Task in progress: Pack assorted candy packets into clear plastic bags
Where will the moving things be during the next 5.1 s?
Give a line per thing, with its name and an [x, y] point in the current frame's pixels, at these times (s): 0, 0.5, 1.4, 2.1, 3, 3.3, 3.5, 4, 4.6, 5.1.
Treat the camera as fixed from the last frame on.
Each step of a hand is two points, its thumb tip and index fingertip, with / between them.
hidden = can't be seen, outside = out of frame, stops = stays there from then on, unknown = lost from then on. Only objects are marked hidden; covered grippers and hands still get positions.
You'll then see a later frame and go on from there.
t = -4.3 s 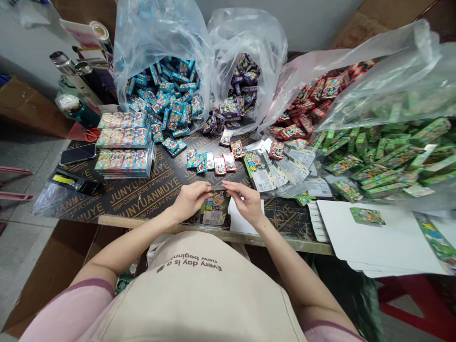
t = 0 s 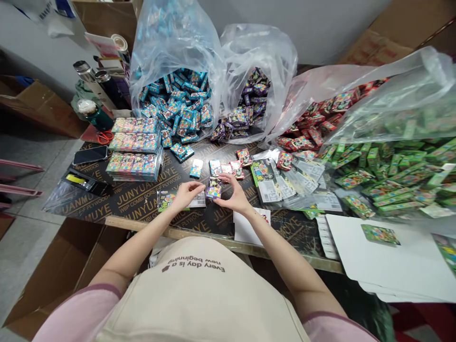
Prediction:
purple candy packet: [214, 188] [212, 200] hidden hidden hidden hidden hidden hidden hidden hidden
red candy packet: [227, 171] [227, 171] [224, 176] [216, 193] [222, 187] [223, 188] [224, 189] [224, 188] [222, 192] [215, 196]
left hand: [206, 188]/[204, 188] [195, 211]/[198, 180] [203, 205]/[200, 183] [209, 201]/[204, 187] [198, 209]/[199, 180] stops
right hand: [215, 199]/[218, 175] [212, 211]/[212, 189] [222, 185]/[216, 176] [215, 204]/[215, 184] [211, 204]/[211, 202] [210, 205]/[209, 206] [211, 204]/[209, 205] [211, 203]/[209, 202] [222, 200]/[222, 181] [215, 208]/[213, 189]

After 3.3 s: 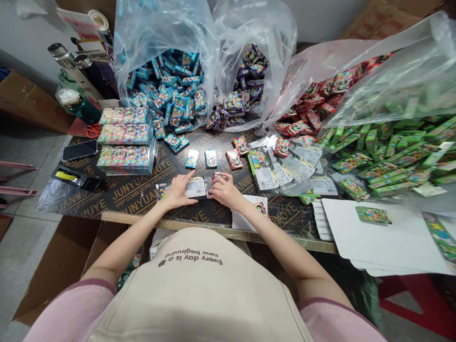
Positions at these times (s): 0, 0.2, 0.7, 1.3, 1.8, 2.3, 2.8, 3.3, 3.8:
red candy packet: [219, 178] [220, 178] [221, 178] [219, 182] [212, 186] [216, 190] hidden hidden hidden
green candy packet: [353, 189] [353, 189] [353, 189] [353, 189] [353, 189] [353, 189] [353, 189] [376, 183] [218, 184]
left hand: [196, 200]/[195, 170] [196, 200]/[195, 172] [196, 199]/[192, 170] [197, 197]/[194, 169] [197, 199]/[195, 169] [200, 201]/[199, 168] [200, 197]/[198, 169] [198, 197]/[198, 173] [220, 182]/[214, 182]
right hand: [208, 195]/[207, 196] [208, 194]/[206, 195] [208, 193]/[206, 192] [219, 190]/[219, 171] [213, 198]/[210, 179] [215, 201]/[211, 180] [255, 167]/[262, 153] [366, 183]/[371, 180] [222, 183]/[222, 179]

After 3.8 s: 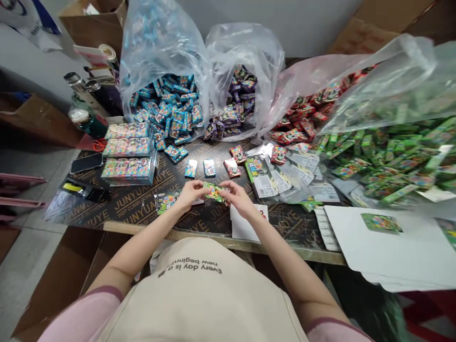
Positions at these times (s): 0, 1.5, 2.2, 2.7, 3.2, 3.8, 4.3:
clear bag with green printed card: [179, 199] [207, 192] [211, 209] stops
left hand: [215, 190]/[210, 190] [203, 186]/[202, 179] [205, 183]/[207, 181] [207, 180]/[206, 182] [212, 186]/[210, 188] [215, 191]/[223, 191] [214, 191]/[222, 191]
right hand: [217, 191]/[218, 188] [223, 167]/[219, 164] [219, 183]/[225, 175] [224, 181]/[222, 182] [221, 185]/[221, 186] [260, 203]/[258, 204] [260, 205]/[257, 206]

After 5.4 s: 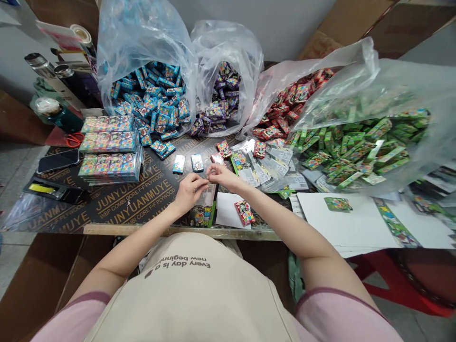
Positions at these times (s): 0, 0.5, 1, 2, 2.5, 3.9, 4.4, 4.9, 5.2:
clear bag with green printed card: [204, 205] [181, 200] [168, 199] [182, 201] [183, 201] [191, 206] [191, 206] [191, 200] [115, 165]
left hand: [207, 184]/[209, 182] [180, 197]/[181, 186] [189, 209]/[192, 201] [187, 179]/[185, 176] [185, 179]/[184, 177] [189, 187]/[190, 186] [195, 186]/[189, 188] [185, 198]/[186, 193] [120, 174]/[126, 164]
right hand: [205, 178]/[207, 176] [251, 199]/[250, 199] [244, 199]/[245, 198] [247, 197]/[245, 198] [250, 198]/[246, 200] [192, 186]/[196, 186] [191, 185]/[195, 184] [199, 175]/[199, 168] [215, 174]/[216, 172]

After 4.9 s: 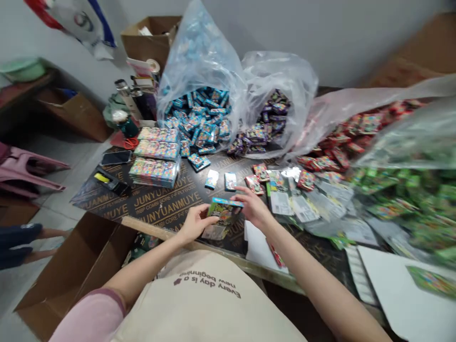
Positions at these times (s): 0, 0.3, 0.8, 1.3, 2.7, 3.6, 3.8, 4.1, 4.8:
clear bag with green printed card: [222, 219] [158, 170] [150, 166] stops
red cartoon candy packet: [275, 254] [275, 254] [275, 254] [283, 249] [330, 268] [330, 268] [330, 268] [330, 268] [326, 256]
white sticker sheet: [262, 246] [262, 246] [262, 246] [265, 240] [259, 217] [263, 232] [264, 234] [262, 237] [275, 246]
left hand: [217, 215]/[218, 211] [163, 179]/[170, 171] [179, 196]/[177, 184] [260, 240]/[251, 219] [247, 208]/[243, 208] [257, 225]/[249, 222] [258, 227]/[250, 224] [257, 226]/[251, 224] [262, 221]/[250, 219]
right hand: [235, 195]/[235, 187] [252, 197]/[251, 195] [297, 235]/[296, 232] [279, 248]/[287, 238] [273, 221]/[270, 220] [276, 230]/[273, 232] [275, 231]/[271, 223] [267, 225]/[262, 229] [310, 253]/[330, 243]

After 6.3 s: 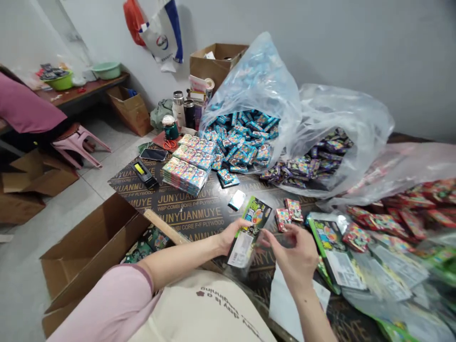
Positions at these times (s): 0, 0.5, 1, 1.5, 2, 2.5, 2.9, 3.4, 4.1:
clear bag with green printed card: [249, 233] [243, 245] [244, 242] [255, 243] [254, 241] [258, 257] [259, 263] [259, 262] [235, 220]
left hand: [248, 220]/[272, 233] [254, 243]/[264, 242] [257, 236]/[260, 239] [257, 226]/[245, 234] [254, 240]/[253, 231] [259, 223]/[261, 229] [266, 238]/[266, 234] [264, 238]/[262, 236] [220, 201]/[217, 198]
right hand: [260, 227]/[275, 224] [261, 237]/[274, 233] [277, 236]/[282, 212] [268, 233]/[262, 225] [256, 253]/[255, 241] [290, 238]/[272, 230] [279, 242]/[273, 236] [278, 242]/[272, 238] [267, 219]/[275, 200]

